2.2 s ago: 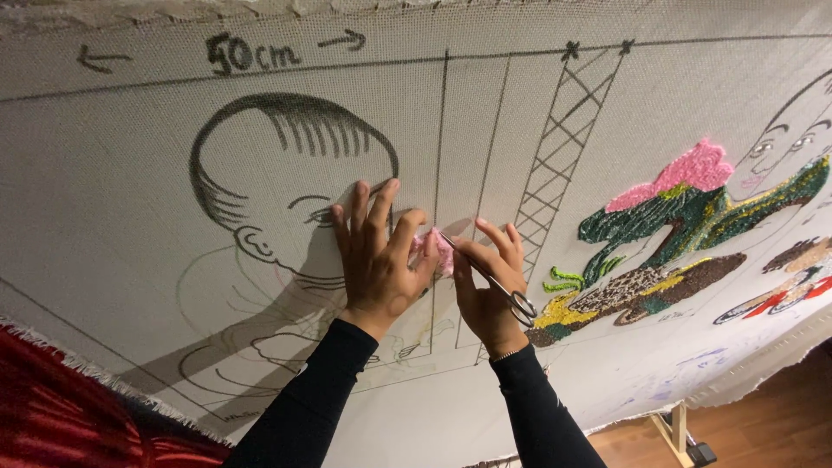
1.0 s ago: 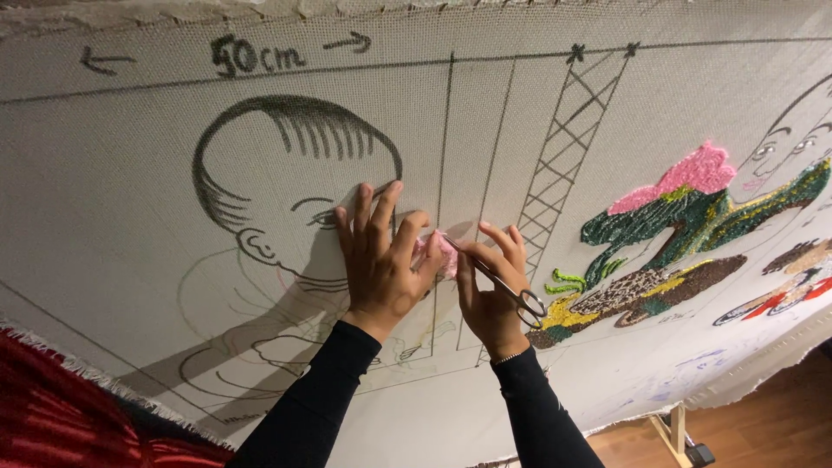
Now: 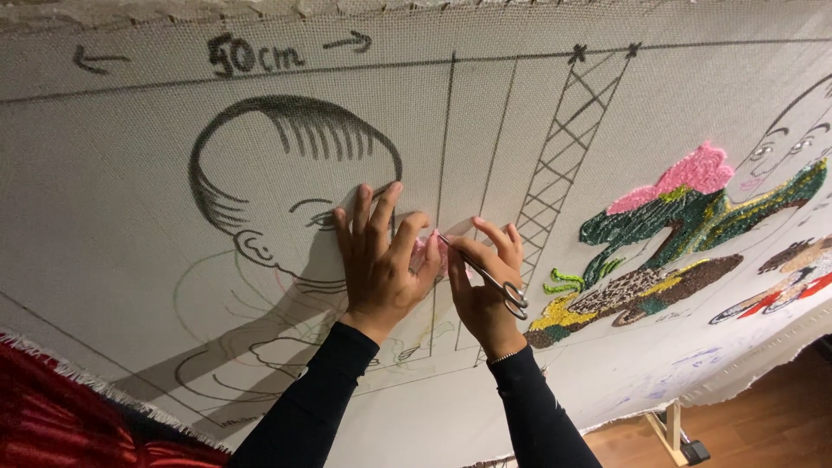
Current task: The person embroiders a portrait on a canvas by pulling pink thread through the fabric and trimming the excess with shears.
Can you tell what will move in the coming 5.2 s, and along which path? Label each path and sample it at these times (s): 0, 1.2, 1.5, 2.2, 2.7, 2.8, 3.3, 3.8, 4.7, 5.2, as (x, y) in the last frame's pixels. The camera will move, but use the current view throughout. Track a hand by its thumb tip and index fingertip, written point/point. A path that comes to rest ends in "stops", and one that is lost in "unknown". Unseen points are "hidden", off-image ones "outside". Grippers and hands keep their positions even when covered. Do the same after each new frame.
small metal scissors: (493, 278) (495, 280) (498, 285) (486, 286) (495, 293) (493, 293) (486, 290) (487, 292) (493, 295) (494, 295)

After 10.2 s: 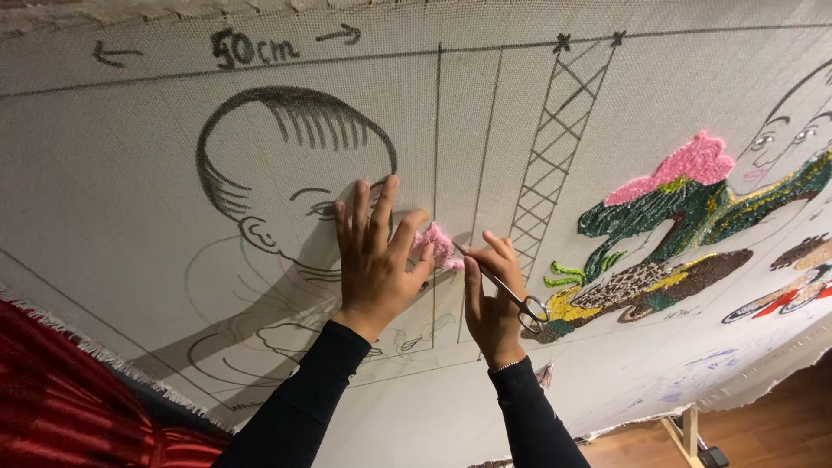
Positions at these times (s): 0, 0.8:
small metal scissors: (510, 292) (492, 282)
right hand: (468, 260)/(471, 252) (450, 253)/(452, 244)

